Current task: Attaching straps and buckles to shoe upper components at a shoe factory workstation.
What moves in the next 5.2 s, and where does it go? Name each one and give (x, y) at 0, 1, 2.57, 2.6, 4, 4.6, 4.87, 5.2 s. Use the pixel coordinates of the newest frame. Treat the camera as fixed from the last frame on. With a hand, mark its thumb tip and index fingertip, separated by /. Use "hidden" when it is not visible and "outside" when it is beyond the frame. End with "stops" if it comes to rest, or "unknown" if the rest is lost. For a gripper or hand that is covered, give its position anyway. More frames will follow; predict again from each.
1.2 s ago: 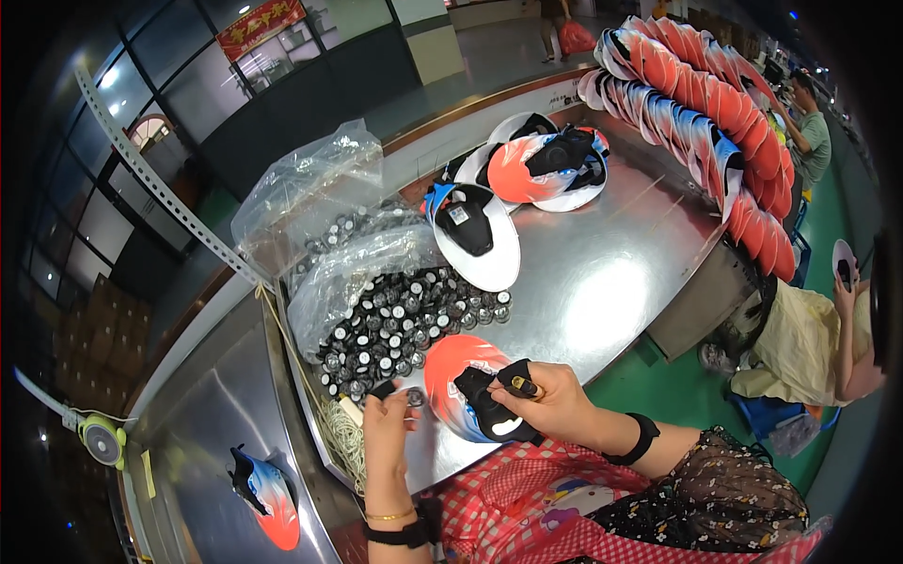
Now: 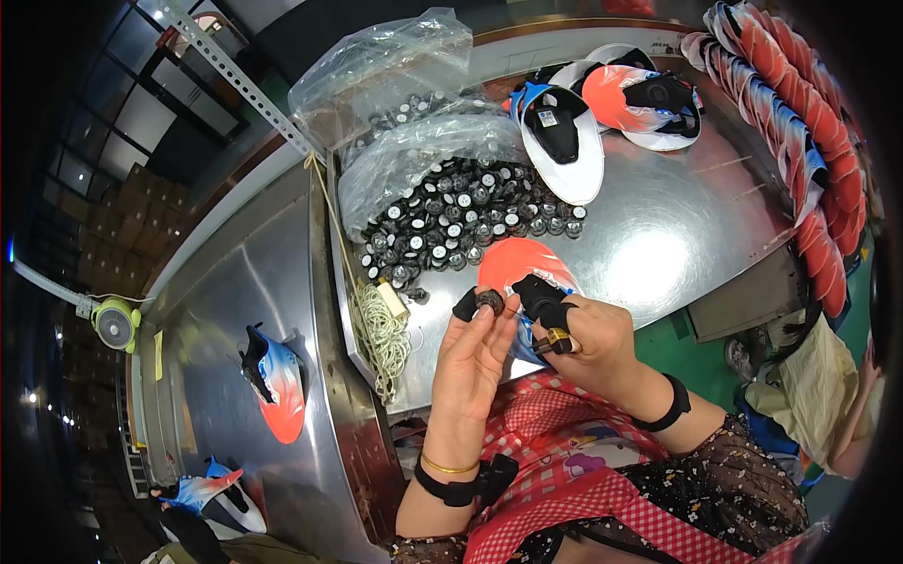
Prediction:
coral, blue and black shoe upper: (526, 293) (528, 289) (524, 309) (522, 308) (530, 312) (539, 318) (528, 314) (529, 312)
round black dial buckle: (490, 302) (515, 325) (526, 327) (526, 325) (513, 310) (541, 298) (555, 301) hidden
small yellow and black hand tool: (557, 340) (548, 339) (626, 275) (635, 260) (568, 337) (601, 308) (600, 298) (593, 282)
left hand: (485, 312)/(484, 289) (514, 332)/(481, 290) (531, 332)/(521, 327) (529, 331)/(518, 330) (509, 317)/(503, 288) (535, 304)/(516, 279) (551, 310)/(530, 291) (556, 323)/(536, 311)
right hand: (542, 332)/(559, 331) (536, 351)/(551, 337) (583, 290)/(584, 283) (588, 280)/(590, 275) (550, 315)/(561, 311) (562, 312)/(584, 303) (567, 307)/(577, 296) (569, 290)/(573, 283)

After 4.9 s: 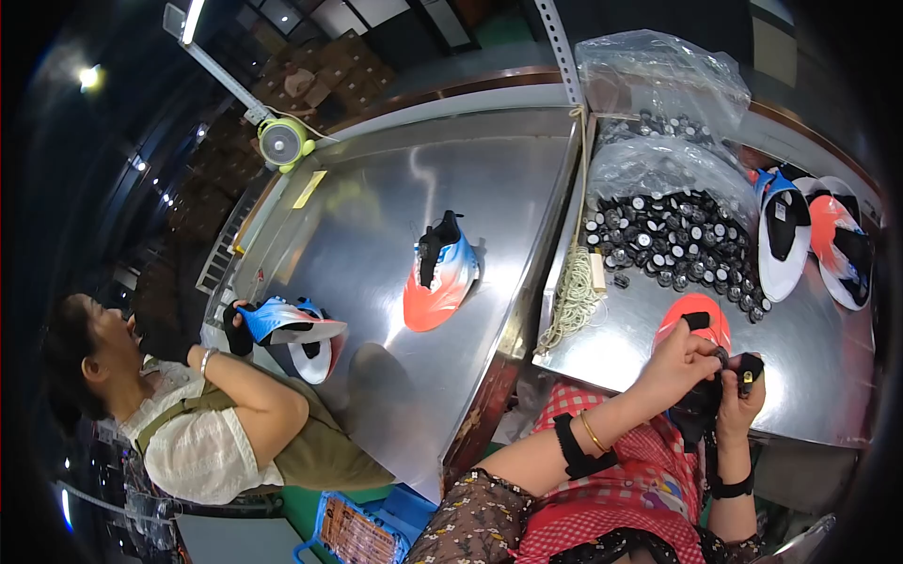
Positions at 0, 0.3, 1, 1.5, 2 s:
small yellow and black hand tool: (746, 379) (748, 363) (777, 344) stops
left hand: (714, 363)/(706, 338) (710, 377)/(703, 357) (707, 348)/(698, 350) (708, 337)/(706, 332) (738, 350)/(724, 346)
right hand: (723, 369)/(733, 366) (728, 358)/(735, 354) (752, 342)/(752, 348) (765, 345)/(761, 350) (762, 341)/(760, 343)

